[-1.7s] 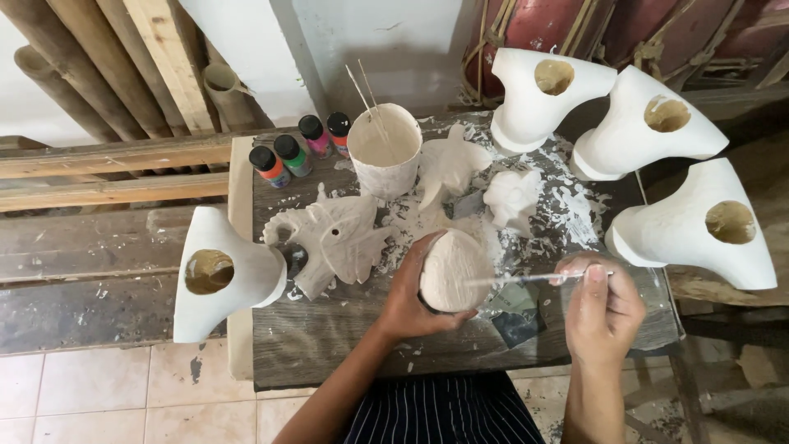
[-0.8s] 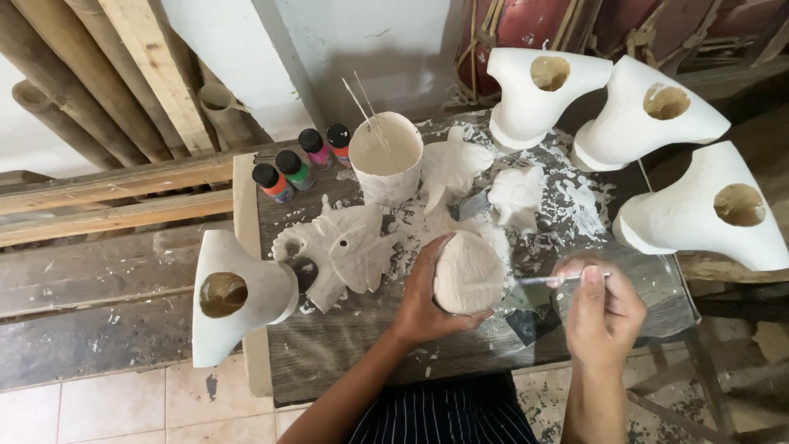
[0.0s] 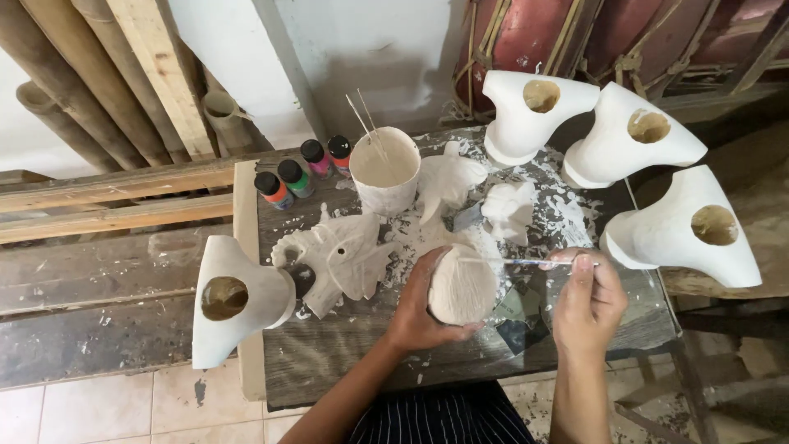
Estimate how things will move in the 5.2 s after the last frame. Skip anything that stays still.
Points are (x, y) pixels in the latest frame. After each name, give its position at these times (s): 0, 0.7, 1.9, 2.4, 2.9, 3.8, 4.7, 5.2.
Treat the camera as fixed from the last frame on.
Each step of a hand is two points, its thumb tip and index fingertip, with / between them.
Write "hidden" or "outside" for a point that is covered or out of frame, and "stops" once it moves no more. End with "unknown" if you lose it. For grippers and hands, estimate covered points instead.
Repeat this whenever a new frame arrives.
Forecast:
rounded white sculpture piece: (462, 285) (460, 284) (467, 290) (462, 293) (457, 309) (488, 292) (489, 294) (493, 298)
thin paintbrush: (528, 261) (532, 254) (558, 265) (499, 142) (383, 156) (569, 257) (583, 278) (581, 271)
left hand: (477, 327)/(449, 250) (477, 327)/(446, 251) (465, 321)/(437, 257) (469, 316)/(430, 267) (477, 336)/(426, 275) (510, 333)/(458, 251) (518, 343)/(456, 252) (521, 346)/(459, 254)
right hand: (591, 259)/(560, 268) (595, 241)/(567, 249) (618, 230)/(593, 249) (565, 123)/(543, 125) (390, 161)/(385, 174) (640, 224)/(618, 239) (662, 226)/(630, 252) (672, 230)/(638, 250)

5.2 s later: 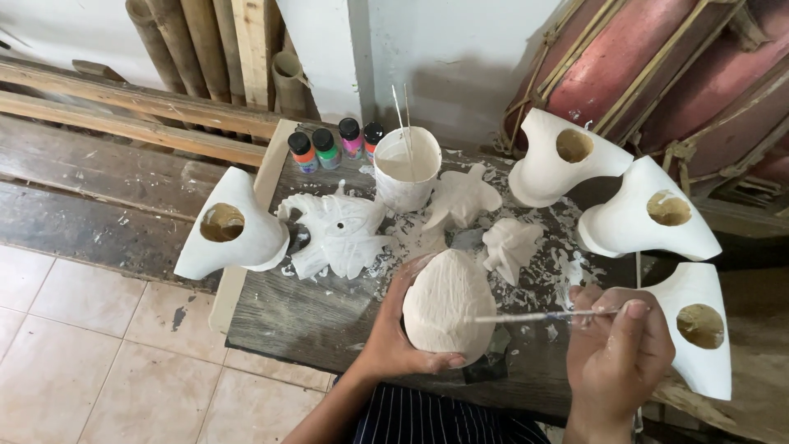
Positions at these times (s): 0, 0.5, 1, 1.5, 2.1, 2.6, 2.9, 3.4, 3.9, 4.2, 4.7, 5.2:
rounded white sculpture piece: (449, 307) (449, 307) (450, 308) (451, 309) (453, 312) (455, 327) (454, 325) (453, 324) (460, 338) (461, 334) (458, 328) (452, 316)
thin paintbrush: (542, 316) (548, 315) (550, 323) (551, 330) (556, 328) (564, 328) (561, 334) (560, 344) (557, 296) (568, 323) (561, 329) (543, 317)
left hand: (456, 359)/(435, 259) (459, 359)/(435, 259) (461, 360)/(435, 260) (464, 357)/(438, 261) (466, 370)/(435, 265) (465, 394)/(438, 276) (462, 390)/(436, 275) (463, 390)/(433, 274) (470, 404)/(442, 283) (473, 399)/(442, 283) (475, 390)/(439, 280) (479, 373)/(436, 271)
right hand: (639, 304)/(603, 315) (643, 311)/(602, 319) (646, 321)/(614, 327) (640, 329)/(611, 337) (655, 324)/(619, 333) (665, 305)/(623, 321) (656, 306)/(620, 322) (657, 321)/(617, 334) (653, 294)/(614, 299) (671, 309)/(628, 319) (668, 313)/(627, 327) (638, 305)/(603, 314)

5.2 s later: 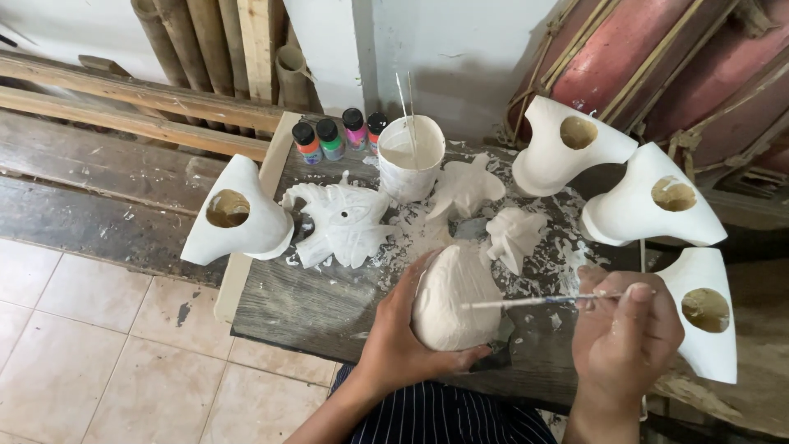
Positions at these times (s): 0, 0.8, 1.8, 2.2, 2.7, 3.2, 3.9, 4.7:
rounded white sculpture piece: (456, 298) (451, 297) (403, 284) (389, 270) (400, 256) (413, 261) stops
thin paintbrush: (546, 300) (542, 317) (411, 142) (406, 154) (511, 174) (512, 270) (523, 260) (513, 283)
left hand: (483, 353)/(440, 254) (474, 343)/(428, 254) (359, 281)/(392, 245) (342, 264)/(382, 231) (353, 241)/(386, 219) (369, 245)/(397, 220) (374, 248)/(395, 219) (374, 248)/(392, 216)
right hand: (642, 286)/(606, 297) (625, 294)/(592, 309) (411, 128)/(424, 143) (402, 151)/(395, 160) (597, 168)/(572, 168) (591, 267)/(569, 272) (614, 263)/(586, 266) (598, 274)/(573, 279)

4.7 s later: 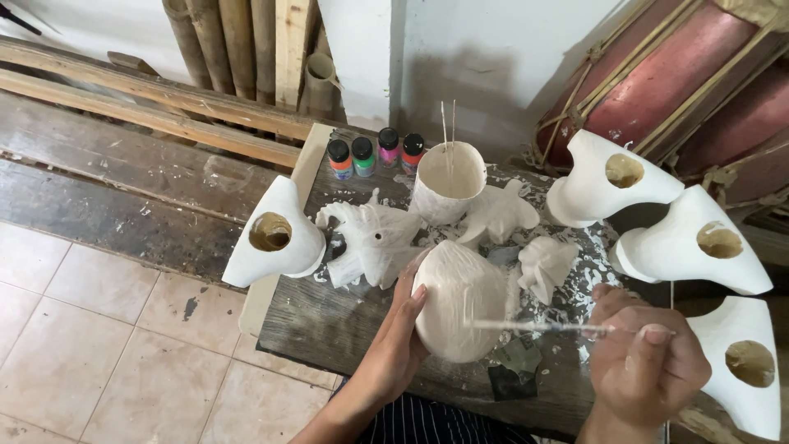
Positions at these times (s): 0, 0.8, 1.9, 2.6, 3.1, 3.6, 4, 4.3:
thin paintbrush: (558, 327) (563, 328) (564, 309) (557, 325) (558, 314) (553, 320) (547, 340) (549, 340)
left hand: (422, 286)/(435, 249) (422, 290)/(429, 249) (425, 290)/(423, 242) (421, 291)/(419, 246) (425, 293)/(422, 245) (422, 294)/(419, 248) (414, 286)/(429, 247) (409, 282)/(434, 249)
right hand: (653, 330)/(622, 329) (668, 332)/(637, 337) (663, 329)/(629, 321) (655, 334)/(628, 338) (648, 335)/(620, 333) (655, 342)/(627, 339) (640, 344)/(610, 341) (646, 340)/(618, 341)

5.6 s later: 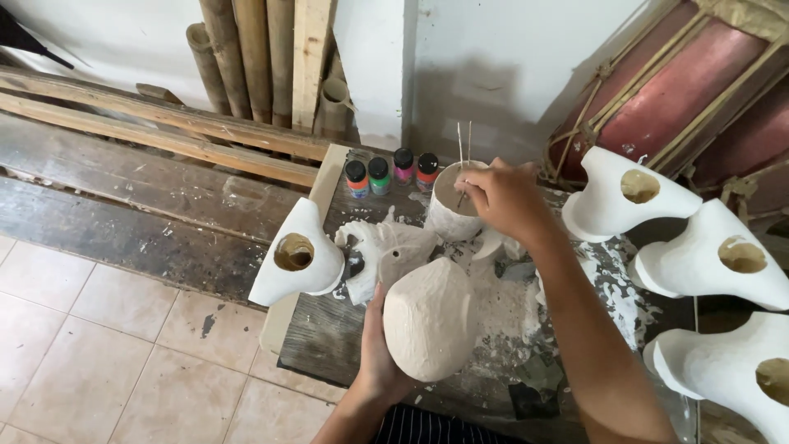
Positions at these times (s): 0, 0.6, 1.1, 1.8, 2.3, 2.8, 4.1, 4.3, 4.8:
rounded white sculpture piece: (429, 319) (430, 315) (448, 321) (449, 331) hidden hidden hidden (442, 325) (446, 324)
thin paintbrush: (464, 191) (555, 208) (570, 315) (574, 329) (567, 307) (563, 333) (565, 337) (553, 353) (546, 360)
left hand: (377, 287)/(427, 268) (377, 281)/(433, 263) (391, 284)/(445, 270) (391, 286)/(454, 268) unknown
right hand: (461, 187)/(465, 196) (619, 206)/(598, 207) (666, 319)/(634, 323) (680, 336)/(641, 337) (662, 318)/(627, 317) (663, 339)/(627, 345) (668, 352)/(629, 354) (657, 353)/(622, 354) (658, 352)/(619, 357)

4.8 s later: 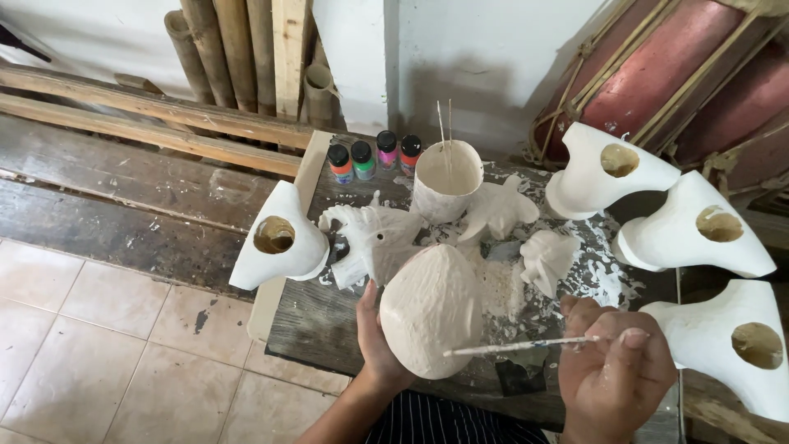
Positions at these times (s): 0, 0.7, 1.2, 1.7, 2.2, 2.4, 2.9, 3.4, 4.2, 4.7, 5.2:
rounded white sculpture piece: (432, 312) (432, 306) (428, 295) (427, 287) (425, 280) (419, 275) (406, 278) (413, 281) (451, 278) (456, 273) (457, 274)
thin paintbrush: (530, 344) (529, 306) (520, 315) (533, 298) (514, 310) (510, 311) (466, 162) (447, 169) (541, 270) (555, 283) (553, 268)
left hand: (368, 282)/(425, 255) (370, 279)/(423, 256) (368, 269)/(425, 254) (371, 259)/(428, 248) (374, 246)/(432, 241) (370, 240)/(421, 233) (362, 240)/(409, 233) (366, 249)/(415, 243) (393, 251)/(445, 241) (398, 247)/(440, 242) (398, 250)/(454, 242)
right hand: (639, 333)/(601, 339) (629, 317)/(595, 318) (617, 311)/(583, 321) (623, 286)/(583, 295) (603, 306)/(574, 314) (601, 300)/(570, 306) (473, 151)/(474, 149) (449, 162)/(440, 167) (626, 239)/(591, 257) (646, 242)/(608, 260) (641, 240)/(610, 254)

